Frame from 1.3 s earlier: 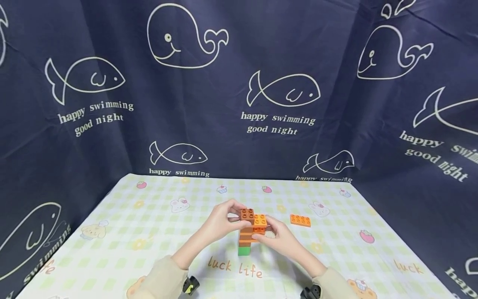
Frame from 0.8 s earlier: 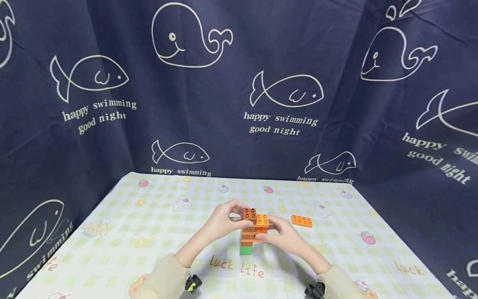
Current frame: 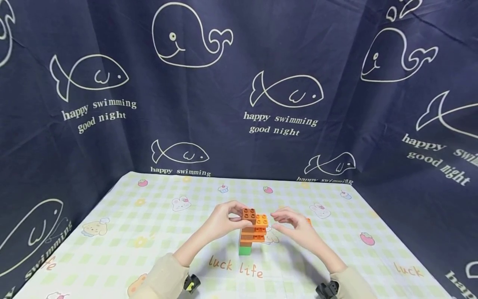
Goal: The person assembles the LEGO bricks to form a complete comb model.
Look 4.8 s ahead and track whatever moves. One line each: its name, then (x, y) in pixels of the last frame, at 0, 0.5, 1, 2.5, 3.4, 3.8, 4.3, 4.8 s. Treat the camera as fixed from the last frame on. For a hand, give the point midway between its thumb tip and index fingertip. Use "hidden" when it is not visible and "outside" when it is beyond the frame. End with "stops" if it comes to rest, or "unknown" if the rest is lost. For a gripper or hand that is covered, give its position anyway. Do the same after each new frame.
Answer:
right hand: (277, 222) (286, 214) (294, 210) (305, 211) (305, 222) (305, 225) (305, 228) (304, 224)

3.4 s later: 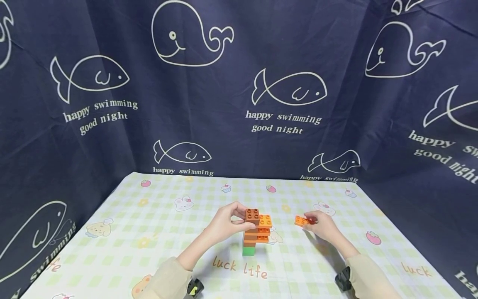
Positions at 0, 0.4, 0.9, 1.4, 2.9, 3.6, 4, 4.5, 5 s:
flat orange LEGO plate: (305, 221) (305, 223) (304, 224) (303, 221) (289, 210) (280, 207) (275, 206) (268, 207) (262, 210)
right hand: (309, 222) (309, 225) (310, 228) (308, 224) (292, 210) (282, 208) (277, 207) (271, 208) (265, 211)

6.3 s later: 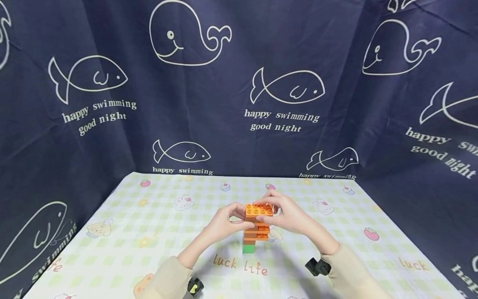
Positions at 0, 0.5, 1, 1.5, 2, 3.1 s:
flat orange LEGO plate: (259, 210) (259, 211) (260, 210) (260, 210) (255, 200) hidden
left hand: (255, 220) (255, 220) (255, 221) (255, 221) (250, 211) unknown
right hand: (260, 213) (261, 213) (265, 211) (271, 213) (268, 203) unknown

